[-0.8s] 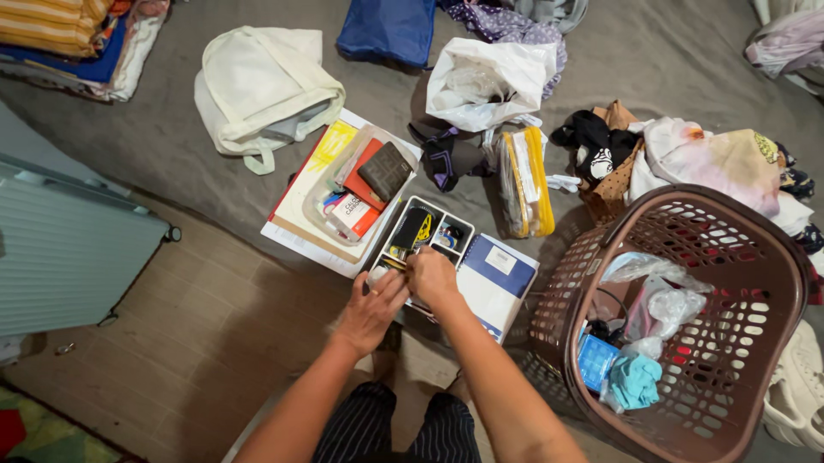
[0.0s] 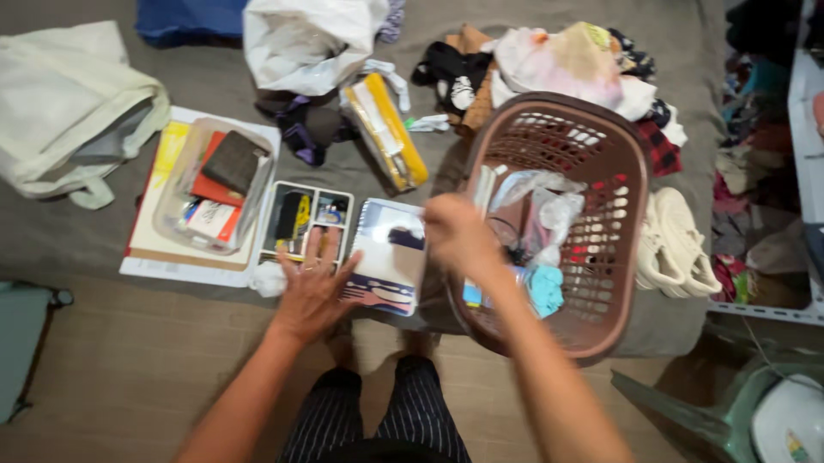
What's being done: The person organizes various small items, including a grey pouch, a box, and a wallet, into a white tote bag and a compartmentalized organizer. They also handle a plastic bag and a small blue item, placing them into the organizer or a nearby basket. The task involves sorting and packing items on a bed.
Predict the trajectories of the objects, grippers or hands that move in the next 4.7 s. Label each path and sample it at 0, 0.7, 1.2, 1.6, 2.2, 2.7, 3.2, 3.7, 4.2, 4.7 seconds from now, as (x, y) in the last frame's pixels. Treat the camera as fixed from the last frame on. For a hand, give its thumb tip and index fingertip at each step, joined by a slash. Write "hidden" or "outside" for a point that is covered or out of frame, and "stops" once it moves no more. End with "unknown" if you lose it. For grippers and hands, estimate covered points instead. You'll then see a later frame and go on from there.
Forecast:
light blue and white box: hidden (462, 271) (497, 230) (360, 217) (280, 228) (269, 210) (259, 207) stops
left hand: (363, 300)/(359, 249) (457, 267)/(468, 246) (497, 265)/(483, 204) (362, 244)/(341, 197) (261, 241)/(263, 225) (265, 237)/(259, 222) (266, 246)/(262, 217) (447, 250)/(466, 226) (478, 273)/(483, 257) (449, 273)/(456, 253)
right hand: (431, 231)/(426, 218) (457, 264)/(472, 242) (509, 254)/(502, 214) (363, 239)/(352, 192) (287, 216)/(278, 203) (273, 236)/(276, 218) (289, 251)/(283, 243) (495, 243)/(489, 233) (477, 303)/(472, 274) (481, 310)/(470, 263)

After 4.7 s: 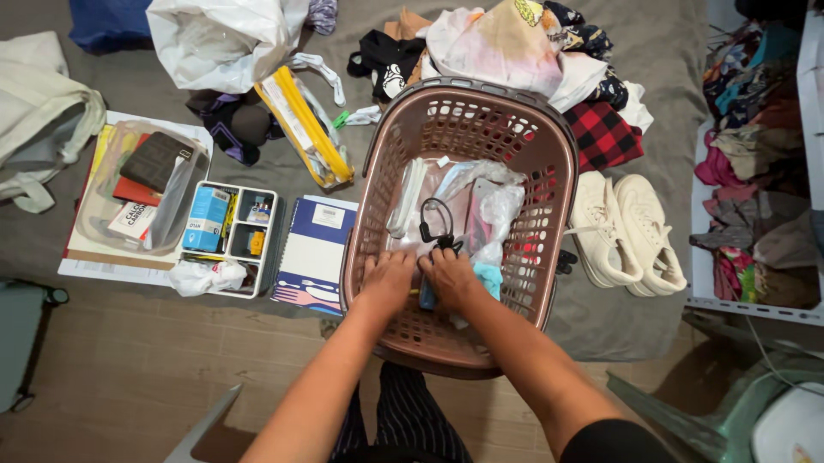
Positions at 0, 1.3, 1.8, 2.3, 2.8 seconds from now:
bright blue patterned box: (429, 293) (362, 230) (194, 245) (116, 255) (81, 255)
left hand: (403, 275)/(411, 254) (374, 238)/(310, 177) (209, 269)/(127, 222) (117, 286)/(74, 242) (79, 267)/(18, 239)
right hand: (439, 312)/(427, 263) (385, 229)/(356, 185) (199, 275)/(214, 244) (122, 267)/(130, 241) (96, 260)/(103, 243)

